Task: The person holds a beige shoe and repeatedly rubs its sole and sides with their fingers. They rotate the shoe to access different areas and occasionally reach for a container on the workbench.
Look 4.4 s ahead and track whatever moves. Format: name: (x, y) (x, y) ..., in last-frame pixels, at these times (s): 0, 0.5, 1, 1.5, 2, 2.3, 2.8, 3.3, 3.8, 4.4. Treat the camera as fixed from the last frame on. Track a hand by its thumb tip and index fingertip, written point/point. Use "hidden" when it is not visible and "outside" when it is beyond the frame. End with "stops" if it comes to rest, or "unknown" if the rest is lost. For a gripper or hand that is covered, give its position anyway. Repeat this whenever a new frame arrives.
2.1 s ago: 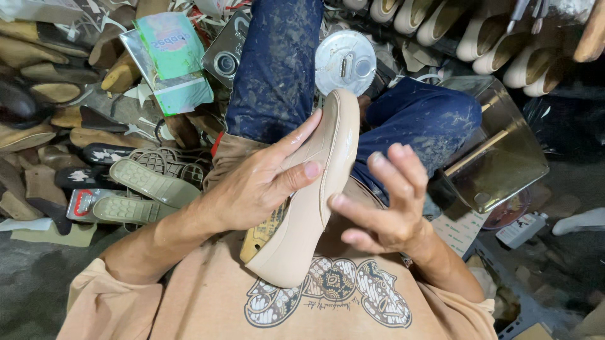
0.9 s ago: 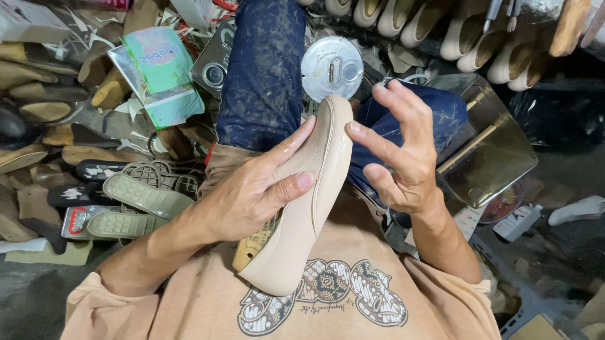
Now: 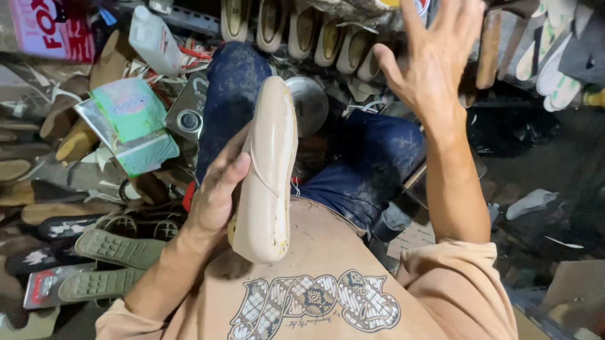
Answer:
beige shoe on a wooden last: (268, 172) (255, 148) (284, 173) (310, 198) (310, 203) (307, 202) (306, 200) (303, 197) (301, 191) (302, 189)
left hand: (247, 161)/(264, 126) (234, 135)/(244, 101) (271, 159)/(271, 117) (306, 186)/(304, 138) (312, 198)/(309, 147) (309, 199)/(306, 147) (308, 195)/(304, 147) (304, 191)/(300, 145) (301, 183)/(295, 138) (301, 173)/(297, 136)
right hand: (374, 42)/outside (398, 15)/outside (393, 90)/(404, 61) (339, 263)/(326, 219) (348, 263)/(331, 233) (347, 258)/(328, 224) (343, 251)/(327, 220) (336, 260)/(325, 226) (328, 274)/(320, 246) (336, 267)/(325, 246)

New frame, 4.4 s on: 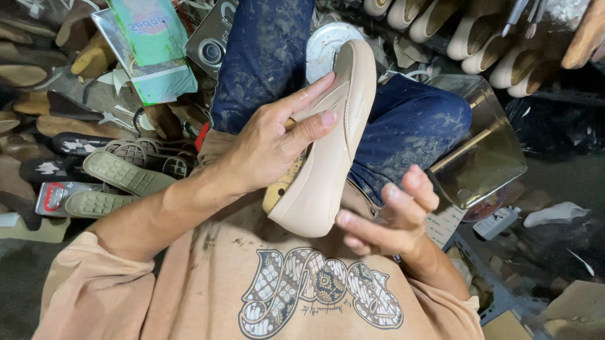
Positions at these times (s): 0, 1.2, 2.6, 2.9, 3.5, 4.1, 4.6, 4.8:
beige shoe on a wooden last: (327, 144) (321, 165) (325, 135) (331, 140) (330, 145) (329, 147) (301, 98) (356, 120)
left hand: (332, 122)/(333, 79) (336, 127)/(337, 127) (329, 116)/(323, 75) (334, 124)/(329, 75) (333, 131)/(331, 80) (330, 137)/(330, 84) (256, 83)/(302, 53) (308, 91)/(342, 93)
right hand: (349, 238)/(341, 213) (345, 227)/(338, 205) (365, 251)/(347, 206) (365, 238)/(354, 195) (370, 222)/(351, 179) (379, 215)/(362, 170) (420, 90)/(431, 57) (469, 42)/(504, 6)

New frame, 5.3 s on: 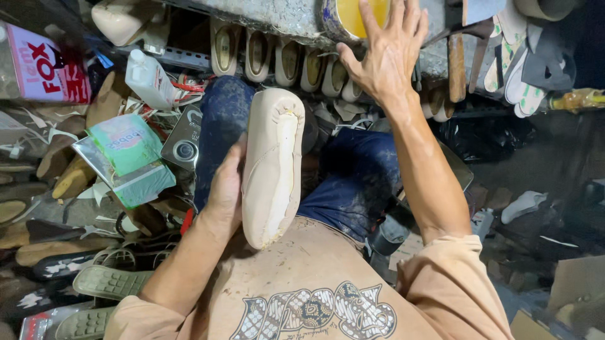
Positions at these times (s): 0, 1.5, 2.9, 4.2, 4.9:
beige shoe on a wooden last: (272, 166) (298, 203) (282, 185) (254, 168) (277, 182)
left hand: (244, 140)/(270, 142) (257, 229)/(266, 189) (259, 173)/(261, 178) (227, 138)/(240, 148) (260, 153)/(267, 172)
right hand: (342, 41)/outside (354, 234)/(336, 202) (304, 192)/(329, 175) (362, 36)/outside (304, 209)/(300, 173)

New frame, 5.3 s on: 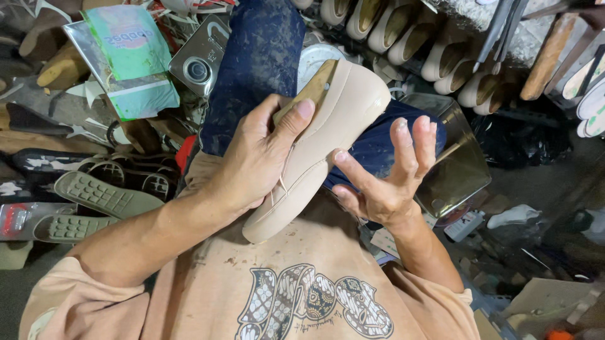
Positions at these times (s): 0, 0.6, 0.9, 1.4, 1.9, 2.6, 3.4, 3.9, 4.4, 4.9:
beige shoe on a wooden last: (317, 146) (317, 144) (316, 145) (314, 146) (319, 145) (327, 149) (321, 164) (317, 154) (315, 158) (315, 131)
left hand: (308, 111)/(306, 133) (308, 111)/(303, 133) (308, 113)/(303, 133) (308, 117)/(299, 136) (307, 122)/(299, 133) (301, 149)/(290, 130) (285, 179)/(283, 138) (307, 135)/(293, 136) (316, 131)/(296, 144) (297, 85)/(305, 106)
right hand: (340, 198)/(338, 160) (343, 202)/(332, 165) (356, 183)/(354, 143) (356, 188)/(351, 149) (377, 173)/(374, 130) (392, 196)/(384, 149) (385, 246)/(363, 203) (439, 149)/(488, 110) (391, 157)/(424, 138) (369, 192)/(421, 164)

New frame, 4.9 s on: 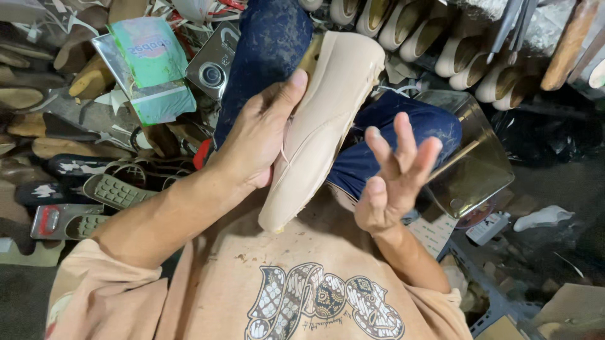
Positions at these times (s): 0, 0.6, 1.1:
beige shoe on a wooden last: (320, 126) (328, 107) (326, 122)
left hand: (300, 82)/(310, 103) (298, 99)/(304, 93) (293, 117)/(298, 107)
right hand: (375, 185)/(426, 155) (436, 139)/(497, 103) (382, 176)/(398, 132)

